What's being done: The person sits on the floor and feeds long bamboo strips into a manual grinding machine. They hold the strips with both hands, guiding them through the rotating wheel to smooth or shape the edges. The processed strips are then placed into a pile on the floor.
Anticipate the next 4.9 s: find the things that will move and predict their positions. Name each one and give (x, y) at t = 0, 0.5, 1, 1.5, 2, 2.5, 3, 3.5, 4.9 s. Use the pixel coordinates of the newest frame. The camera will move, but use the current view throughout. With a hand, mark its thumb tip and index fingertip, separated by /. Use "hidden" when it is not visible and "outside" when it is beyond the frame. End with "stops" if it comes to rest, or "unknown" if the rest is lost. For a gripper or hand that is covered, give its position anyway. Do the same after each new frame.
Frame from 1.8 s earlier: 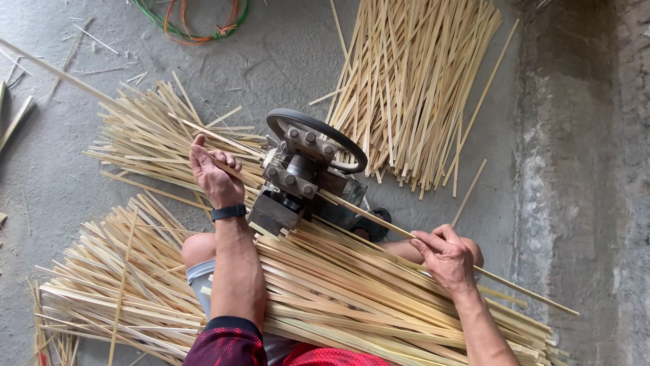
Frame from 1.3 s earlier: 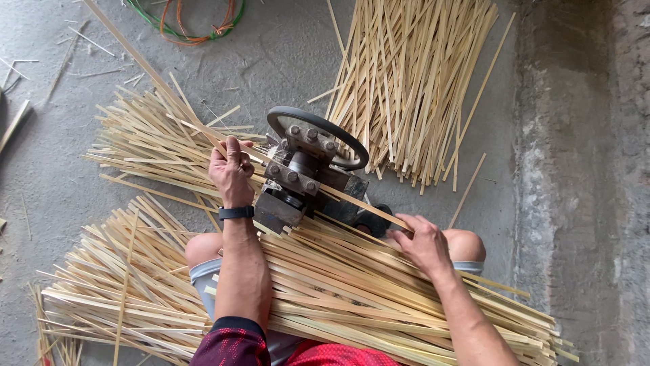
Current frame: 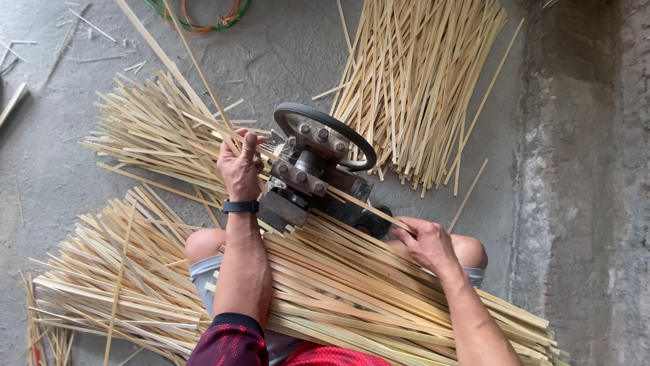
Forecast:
fanned bunch of pale bamboo strips: (188, 89) (181, 89) (188, 91) (196, 91) (173, 95) (200, 93) (168, 94) (205, 88) (187, 92)
thin bamboo strip: (315, 183) (114, 74) hidden hidden hidden hidden hidden hidden hidden
thin bamboo strip: hidden (441, 259) (372, 209) (228, 134) hidden hidden hidden hidden hidden
thin bamboo strip: hidden hidden hidden (414, 249) (403, 229) (237, 138) hidden hidden hidden
thin bamboo strip: hidden hidden hidden hidden hidden (414, 260) (433, 243) (259, 147) hidden
thin bamboo strip: hidden hidden hidden hidden hidden hidden hidden (435, 255) (331, 189)
left hand: (247, 135)/(246, 131) (230, 132)/(240, 130) (245, 136)/(242, 131) (243, 130)/(248, 127) (222, 136)/(231, 133) (246, 131)/(249, 127) (216, 133)/(226, 137) (249, 133)/(249, 129) (245, 136)/(236, 130)
right hand: (395, 233)/(395, 221) (427, 257)/(422, 251) (396, 223)/(396, 217) (425, 258)/(423, 252) (403, 230)/(400, 227) (405, 258)/(404, 256) (404, 227)/(401, 223) (415, 251)/(412, 244) (389, 232)/(393, 216)

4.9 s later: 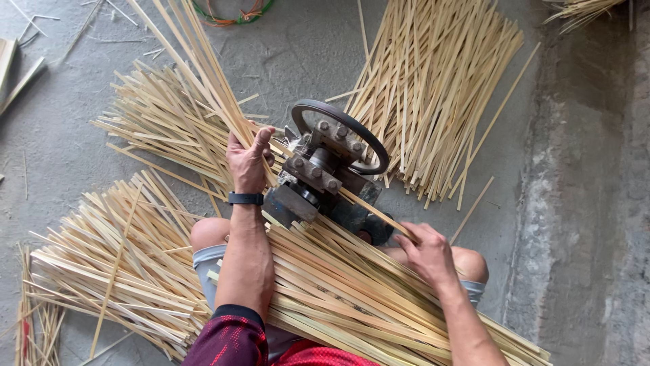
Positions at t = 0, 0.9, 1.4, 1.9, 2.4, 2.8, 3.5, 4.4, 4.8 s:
fanned bunch of pale bamboo strips: (211, 81) (191, 99) (218, 86) (225, 86) (229, 88) (191, 92) (222, 87) (190, 96) (217, 89)
thin bamboo strip: hidden hidden hidden (415, 240) (251, 133) hidden hidden hidden hidden
thin bamboo strip: hidden hidden hidden hidden (414, 277) (461, 270) (230, 123) hidden hidden
thin bamboo strip: hidden hidden hidden hidden hidden hidden hidden (430, 251) (276, 147)
left hand: (263, 130)/(253, 123) (232, 126)/(237, 130) (269, 133)/(255, 119) (273, 133)/(261, 120) (263, 126)/(264, 120) (233, 125)/(243, 121) (262, 126)/(259, 118) (236, 130)/(238, 126) (259, 127)/(253, 118)
right hand: (394, 238)/(399, 222) (446, 265)/(443, 252) (428, 254)/(426, 240) (401, 243)/(396, 230) (405, 277)/(404, 270) (433, 252)/(430, 245) (410, 278)/(409, 273) (404, 242)/(401, 228) (409, 275)/(406, 269)

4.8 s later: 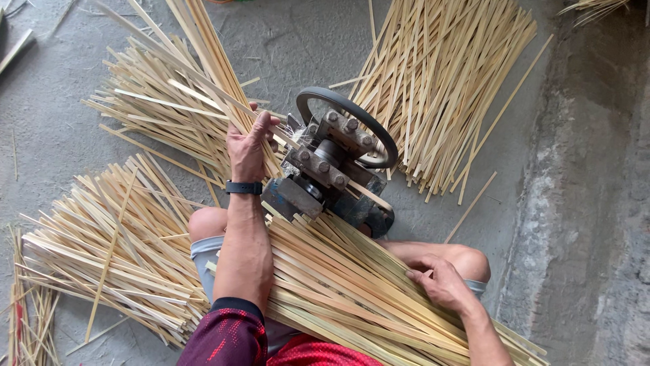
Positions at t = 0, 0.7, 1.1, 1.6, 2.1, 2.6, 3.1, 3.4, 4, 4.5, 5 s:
fanned bunch of pale bamboo strips: (218, 73) (186, 79) (189, 76) (212, 73) (211, 68) (185, 75) (201, 69) (205, 69) (197, 72) (191, 76) (204, 75)
thin bamboo strip: hidden (425, 268) (456, 258) (325, 169) (176, 61) hidden hidden hidden hidden hidden hidden
thin bamboo strip: hidden hidden hidden hidden hidden hidden (436, 251) (376, 206) (234, 116) hidden hidden
thin bamboo strip: hidden hidden hidden hidden hidden hidden hidden hidden (443, 259) (385, 211) (215, 87)
left hand: (262, 115)/(256, 106) (233, 110)/(237, 103) (251, 117)/(240, 104) (266, 120)/(260, 113) (256, 114)/(258, 111) (244, 114)/(244, 111) (264, 121)/(252, 110) (267, 122)/(257, 113) (247, 114)/(248, 112) (254, 120)/(252, 114) (258, 118)/(255, 113)
right hand: (409, 272)/(407, 266) (416, 271)/(415, 260) (432, 247)/(435, 237) (418, 247)/(427, 231) (426, 269)/(428, 261) (447, 261)/(446, 249) (434, 250)/(432, 248) (425, 242)/(423, 232) (441, 259)/(438, 250) (416, 243)/(419, 229) (420, 271)/(418, 266)

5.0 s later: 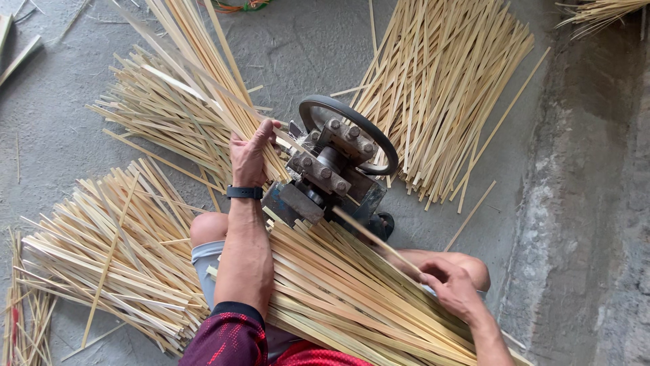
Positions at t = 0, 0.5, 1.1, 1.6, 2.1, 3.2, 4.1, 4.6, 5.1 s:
fanned bunch of pale bamboo strips: (213, 79) (190, 81) (220, 74) (212, 82) (214, 82) (195, 78) (227, 76) (215, 74) (206, 75)
thin bamboo strip: (427, 277) (450, 256) (332, 174) hidden hidden hidden hidden hidden hidden
thin bamboo strip: hidden hidden hidden (424, 280) (466, 274) hidden hidden hidden hidden
thin bamboo strip: hidden hidden hidden hidden hidden (451, 274) (333, 172) (173, 67) hidden
thin bamboo strip: hidden hidden hidden hidden hidden hidden hidden (471, 275) (364, 197)
left hand: (265, 123)/(261, 118) (251, 118)/(250, 114) (272, 121)/(265, 111) (260, 117)/(258, 116) (263, 121)/(264, 119) (253, 117)/(250, 115) (276, 125)/(270, 118) (263, 117)/(260, 115) (268, 124)/(263, 117)
right hand: (422, 277)/(420, 271) (428, 247)/(427, 236) (420, 252)/(421, 236) (415, 277)/(410, 268) (417, 245)/(418, 235) (441, 268)/(436, 260) (421, 265)/(428, 252) (428, 251)/(429, 235) (405, 237)/(406, 229)

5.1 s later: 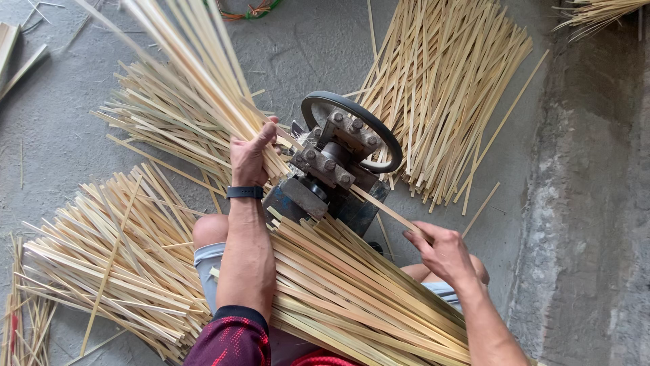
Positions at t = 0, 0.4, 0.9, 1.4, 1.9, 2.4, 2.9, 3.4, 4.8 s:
fanned bunch of pale bamboo strips: (208, 79) (218, 82) (203, 82) (204, 80) (196, 78) (196, 78) (222, 75) (212, 77) (197, 80)
large bundle of greenish-tan bamboo strips: (366, 303) (366, 303) (367, 302) (366, 303) (382, 298) (382, 296) (382, 296) (382, 296) (382, 303)
thin bamboo strip: (366, 196) (234, 119) hidden hidden hidden hidden hidden hidden hidden
thin bamboo strip: hidden hidden hidden hidden (478, 283) (478, 277) (339, 176) (152, 77) hidden
left hand: (269, 125)/(264, 119) (271, 123)/(267, 119) (260, 119)/(254, 119) (259, 121)/(252, 119) (255, 122)/(254, 122) (253, 122)/(255, 123) (277, 127)/(275, 120) (261, 120)/(255, 109) (257, 119)/(249, 108)
right hand: (407, 234)/(408, 227) (408, 278)/(407, 268) (411, 272)/(411, 265) (389, 291)/(397, 277) (418, 261)/(415, 251) (436, 246)/(434, 241) (399, 224)/(398, 217) (430, 262)/(426, 257) (421, 283)/(418, 276)

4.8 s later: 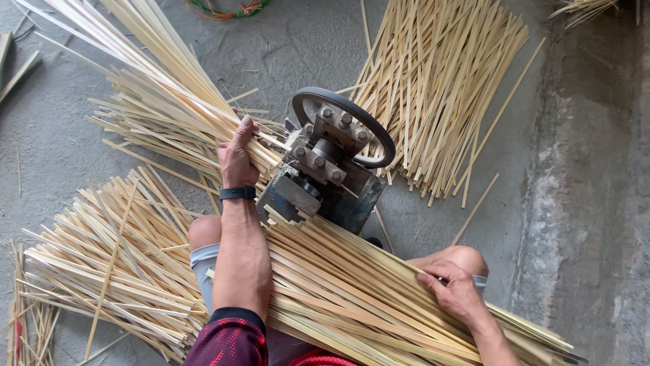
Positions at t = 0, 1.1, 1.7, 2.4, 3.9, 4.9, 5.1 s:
fanned bunch of pale bamboo strips: (183, 83) (210, 78) (184, 83) (206, 79) (198, 81) (187, 94) (166, 99)
thin bamboo strip: (447, 285) (302, 153) hidden hidden hidden hidden hidden
thin bamboo strip: hidden hidden (472, 260) (258, 121) hidden hidden hidden
thin bamboo strip: hidden hidden hidden (444, 262) (286, 139) hidden hidden
left hand: (246, 120)/(239, 110) (264, 124)/(254, 112) (244, 120)/(240, 110) (265, 124)/(265, 119) (257, 127)/(255, 118) (251, 126)/(253, 122) (231, 121)/(237, 119)
right hand: (419, 278)/(416, 272) (425, 264)/(430, 250) (467, 258)/(465, 253) (422, 262)/(422, 257) (420, 261)/(424, 247) (451, 257)/(451, 248) (445, 260)/(445, 252)

